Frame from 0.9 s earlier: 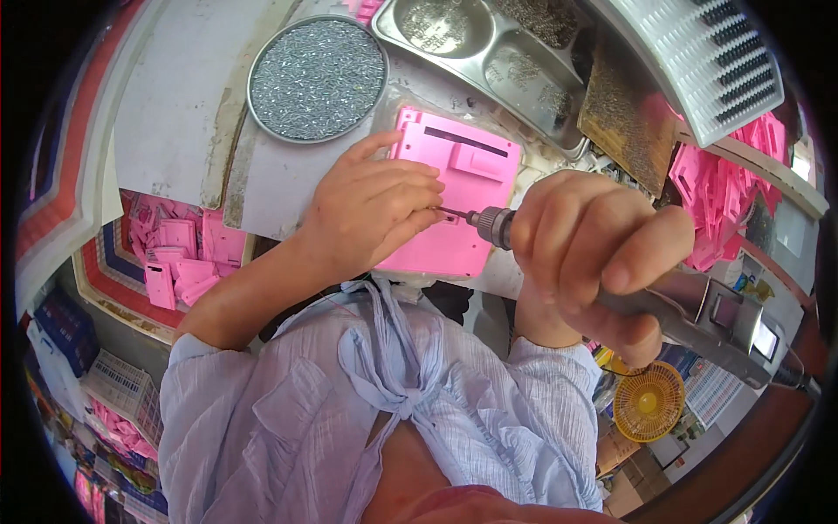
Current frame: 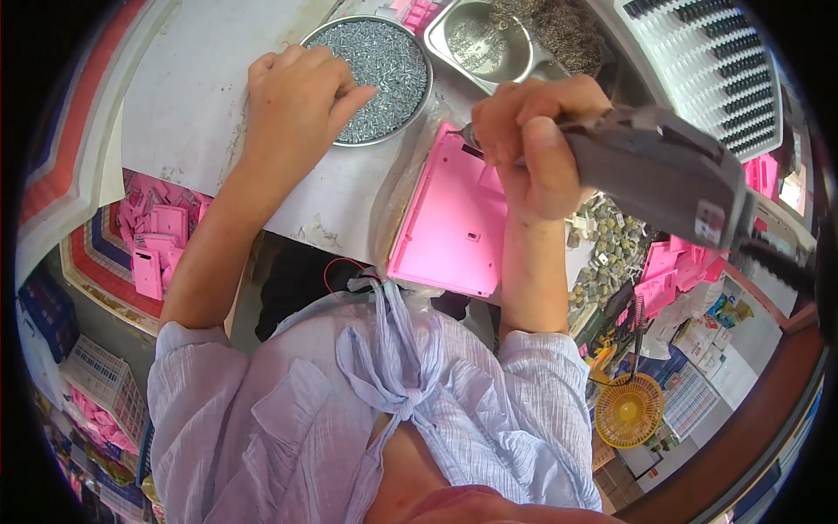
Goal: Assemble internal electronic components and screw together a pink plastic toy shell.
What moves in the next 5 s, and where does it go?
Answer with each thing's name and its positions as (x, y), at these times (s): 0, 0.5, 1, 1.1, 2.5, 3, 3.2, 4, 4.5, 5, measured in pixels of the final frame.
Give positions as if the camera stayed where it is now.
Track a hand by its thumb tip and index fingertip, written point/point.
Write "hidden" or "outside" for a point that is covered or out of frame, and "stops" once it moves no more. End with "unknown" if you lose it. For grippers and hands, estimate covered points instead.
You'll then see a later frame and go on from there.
gray electric screwdriver: (628, 162) (621, 210) (614, 349) (607, 355) (562, 355) (549, 344) (556, 399) (514, 389) (647, 311) (613, 340)
left hand: (365, 90)/(345, 93) (375, 103)/(361, 98) (407, 225)/(408, 209) (409, 230)/(408, 216) (363, 215)/(356, 210) (388, 240)/(381, 236) (398, 245)/(396, 240) (392, 245)/(427, 234) (447, 240)/(475, 235) (454, 239)/(482, 234)
right hand: (527, 120)/(525, 113) (504, 179)/(510, 154) (596, 382)/(575, 297) (594, 384)/(571, 297) (492, 345)/(489, 271) (428, 321)/(450, 288) (497, 413)/(495, 331) (443, 378)/(448, 334) (616, 284)/(616, 254) (567, 311)/(573, 290)

